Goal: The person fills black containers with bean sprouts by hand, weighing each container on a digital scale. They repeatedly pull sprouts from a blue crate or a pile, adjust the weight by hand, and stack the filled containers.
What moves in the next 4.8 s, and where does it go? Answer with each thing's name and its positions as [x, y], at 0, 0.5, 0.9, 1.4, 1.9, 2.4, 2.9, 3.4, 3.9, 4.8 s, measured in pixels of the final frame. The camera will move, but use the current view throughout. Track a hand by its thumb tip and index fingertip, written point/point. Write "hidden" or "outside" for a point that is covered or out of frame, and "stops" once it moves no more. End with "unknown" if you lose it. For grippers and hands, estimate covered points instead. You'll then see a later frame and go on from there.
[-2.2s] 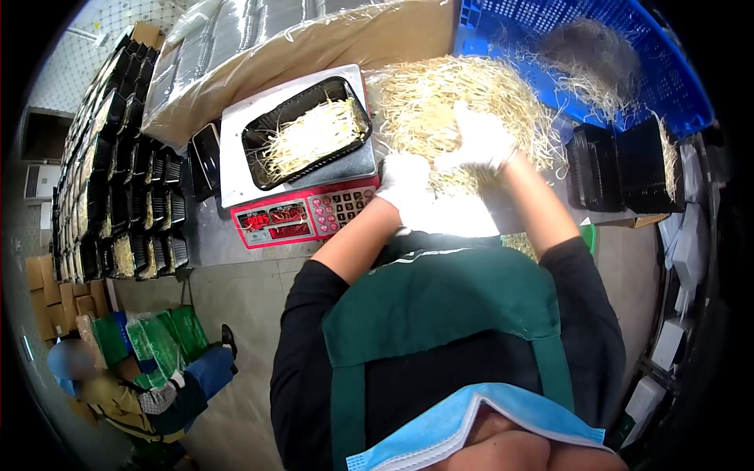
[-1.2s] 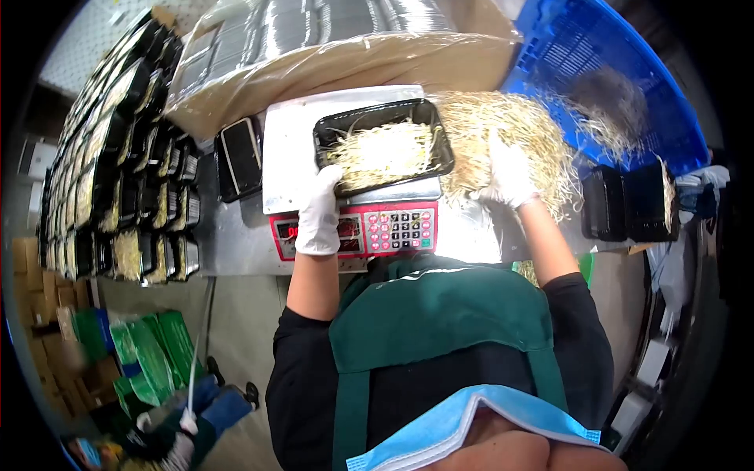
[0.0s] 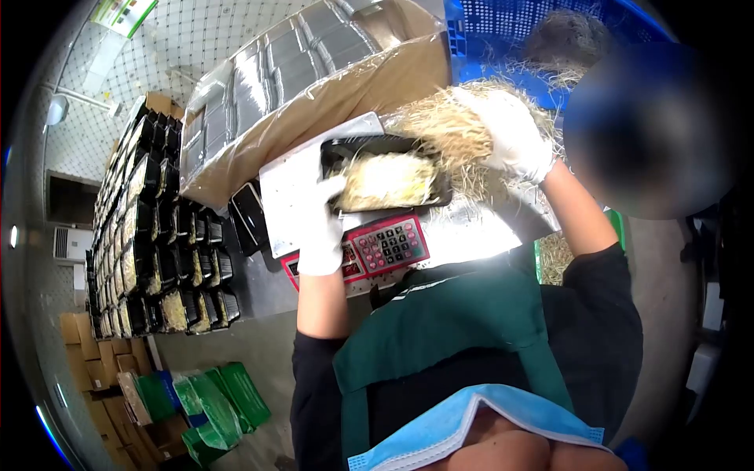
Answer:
black plastic container: [386, 174] [347, 182] [379, 182] [389, 176] [388, 166] [370, 178] [355, 183] [364, 174] [334, 190] [343, 180]
handful of bean sprouts: [454, 130] [347, 181] [368, 174] [394, 166] [402, 161] [370, 178] [376, 175] [381, 172] [334, 190] [359, 171]
left hand: [334, 195]/[328, 164] [336, 187]/[338, 170] [377, 163]/[344, 125] [408, 187]/[387, 148] [409, 188]/[382, 160] [287, 208]/[277, 193] [392, 193]/[355, 147] [388, 189]/[356, 145] [284, 212]/[258, 181] [378, 198]/[334, 149]
right hand: [478, 147]/[457, 92] [342, 189]/[342, 154] [382, 197]/[349, 156] [401, 143]/[387, 117] [497, 139]/[466, 109] [506, 141]/[496, 128] [375, 174]/[362, 121] [406, 155]/[392, 142] [499, 126]/[491, 111] [357, 41]/[360, 41]

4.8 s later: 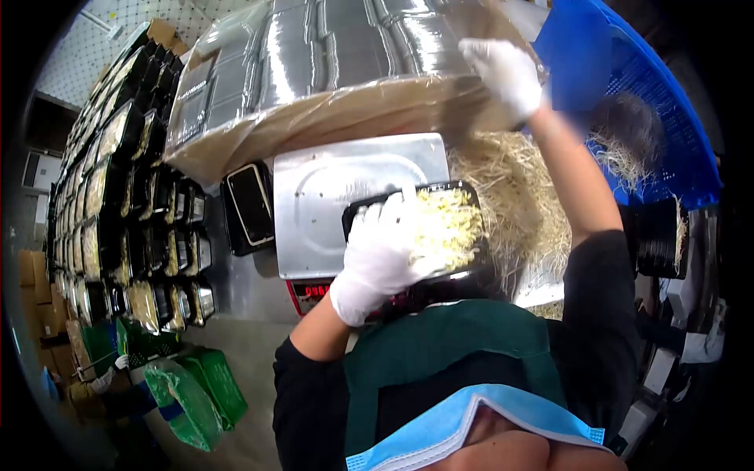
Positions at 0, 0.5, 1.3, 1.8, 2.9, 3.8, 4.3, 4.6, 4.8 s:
black plastic container: [415, 233] [416, 215] [420, 231] [415, 242] [427, 253] [433, 239] [419, 224] [413, 222] [393, 218]
clear plastic lid: hidden hidden outside [412, 30] [574, 211] [549, 215] [418, 219] [413, 219] [392, 214]
handful of bean sprouts: [438, 230] [440, 214] [441, 227] [415, 242] [435, 250] [433, 239] [419, 222] [414, 222] [391, 217]
left hand: [440, 257]/[407, 185] [437, 257]/[407, 182] [439, 255]/[408, 181] [387, 255]/[337, 208] [412, 246]/[409, 205] [385, 282]/[387, 225] [356, 195]/[350, 177] [369, 204]/[361, 178] [346, 187]/[336, 162]
right hand: [466, 52]/[465, 51] [464, 13]/[460, 0] outside [452, 19]/[464, 20] [620, 227]/[616, 205] [602, 217]/[598, 196] [463, 176]/[458, 165] [452, 180]/[449, 176] [413, 192]/[430, 147]

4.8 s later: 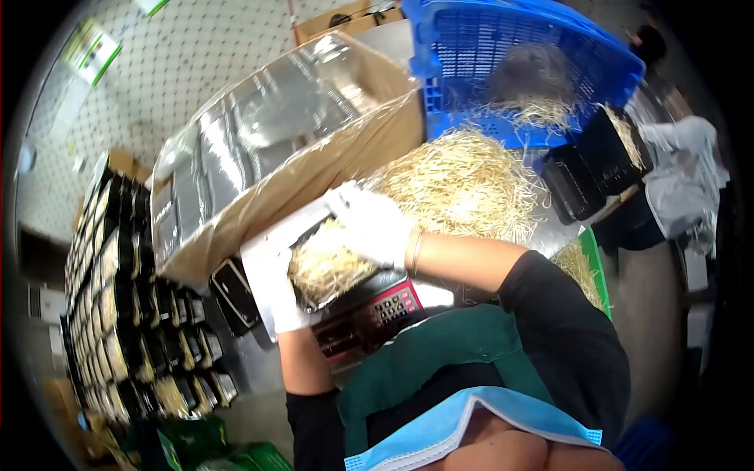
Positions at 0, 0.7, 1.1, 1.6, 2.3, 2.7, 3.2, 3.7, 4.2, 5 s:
black plastic container: [333, 261] [336, 266] [320, 278] [160, 403] stops
black plastic container: hidden hidden hidden hidden [572, 172] [574, 179] [325, 264] [329, 263] [338, 261] [338, 261]
clear plastic lid: [333, 259] [337, 265] [320, 277] [156, 403] stops
handful of bean sprouts: [330, 261] [338, 266] [322, 279] [156, 403] [151, 402] [153, 416] hidden hidden hidden hidden
left hand: [287, 252]/[276, 236] [256, 258]/[264, 250] [318, 305]/[325, 294] [174, 422]/[168, 418] [158, 418]/[161, 411] [183, 395]/[164, 390] [294, 296]/[292, 278] [284, 280]/[260, 270] [464, 258]/[442, 221] [459, 203]/[416, 160]
right hand: [333, 235]/[335, 195] [348, 243]/[356, 198] [370, 284]/[369, 229] [458, 215]/[459, 190] [569, 191]/[576, 199] [576, 184]/[583, 185] [432, 294]/[408, 235] [450, 228]/[453, 175] [461, 171]/[455, 119] [518, 159]/[501, 119]

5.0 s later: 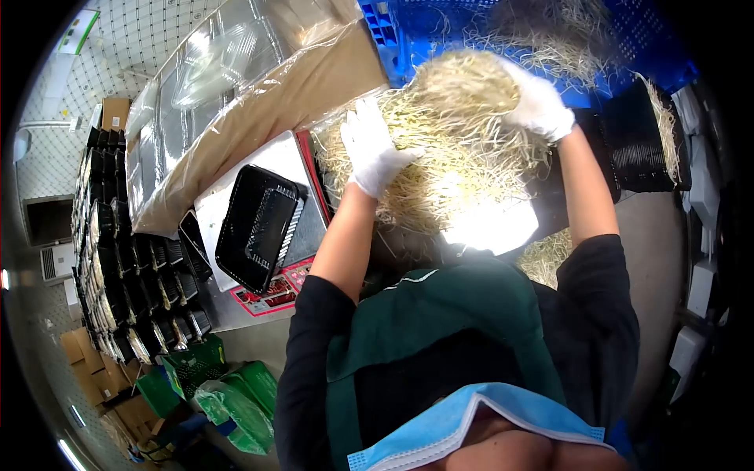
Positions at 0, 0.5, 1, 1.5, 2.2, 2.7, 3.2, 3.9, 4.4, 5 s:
black plastic container: [259, 227] [259, 227] [259, 227] [259, 227] [259, 227] [259, 227] [293, 195] [270, 238] [287, 226] [288, 230]
handful of bean sprouts: [465, 92] [434, 170] [423, 202] [432, 183] [417, 188] [399, 177] [376, 184] [295, 218] [312, 204] [294, 219]
small tuft of bean sprouts: hidden hidden hidden hidden hidden hidden hidden hidden [318, 185] [587, 151]
left hand: [421, 157]/[369, 102] [420, 243]/[415, 225] [418, 226]/[406, 186] [406, 200]/[391, 168] [389, 216]/[387, 194] [274, 273]/[242, 268] [288, 217]/[248, 174] [286, 245]/[251, 213] [305, 246]/[281, 203] [260, 254]/[224, 218]
right hand: [505, 114]/[487, 58] [441, 203]/[442, 138] [447, 219]/[405, 192] [460, 181]/[427, 145] [421, 209]/[416, 135] [412, 198]/[395, 149] [391, 176]/[341, 135] [287, 239]/[249, 206] [328, 189]/[307, 174] [590, 149]/[601, 126]

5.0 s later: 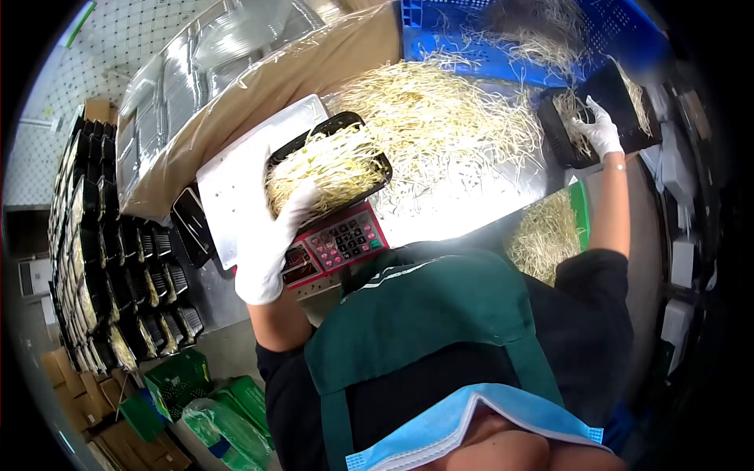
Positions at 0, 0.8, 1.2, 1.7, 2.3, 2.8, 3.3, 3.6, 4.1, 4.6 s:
black plastic container: [329, 172] [312, 179] [314, 179] [325, 162] [304, 176] [304, 176] [304, 176] [304, 176] [304, 176] [287, 183]
handful of bean sprouts: [328, 168] [317, 175] [333, 178] [321, 165] [304, 177] [304, 177] [304, 177] [304, 177] [304, 177] hidden
handful of bean sprouts: hidden hidden hidden hidden hidden [438, 135] [429, 157] [426, 166] [446, 122] [296, 178]
left hand: [305, 188]/[266, 147] [279, 213]/[254, 193] [339, 200]/[322, 173] [326, 179]/[296, 148] [415, 198]/[411, 172] [433, 140]/[434, 113] [425, 178]/[417, 145] [409, 183]/[402, 162] [415, 201]/[412, 176] [281, 190]/[264, 154]
right hand: [575, 117]/[582, 100] [377, 128]/[368, 84] [338, 158]/[329, 134] [442, 119]/[423, 107] [458, 122]/[450, 99] [452, 141]/[439, 105] [449, 160]/[431, 124] [435, 184]/[430, 129] [475, 119]/[453, 90] [311, 161]/[261, 141]

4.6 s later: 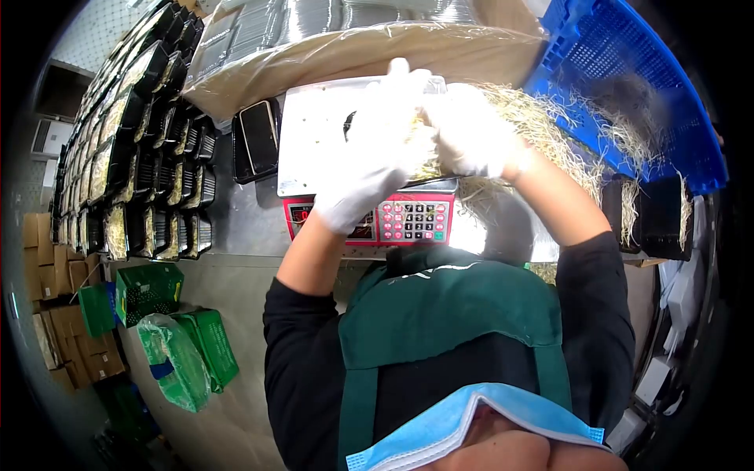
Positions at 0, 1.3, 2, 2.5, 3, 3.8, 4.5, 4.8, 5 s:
black plastic container: [406, 141] [417, 141] [418, 141] [415, 139] [371, 166] [403, 142] stops
clear plastic lid: hidden hidden hidden hidden hidden hidden [425, 20] [470, 27] [380, 164]
handful of bean sprouts: [424, 141] [415, 142] [438, 139] [435, 139] [390, 165] [401, 144] stops
left hand: [420, 144]/[418, 104] [321, 137]/[307, 104] [443, 153]/[439, 131] [440, 179]/[409, 119] [391, 190]/[367, 134] [387, 191]/[329, 111] [251, 233]/[233, 220] [224, 194]/[219, 172] [304, 131]/[315, 112]
right hand: [440, 134]/[409, 90] [502, 174]/[512, 125] [562, 107]/[551, 96] [460, 113]/[453, 85] [417, 95]/[418, 70] outside outside outside [461, 178]/[437, 145]

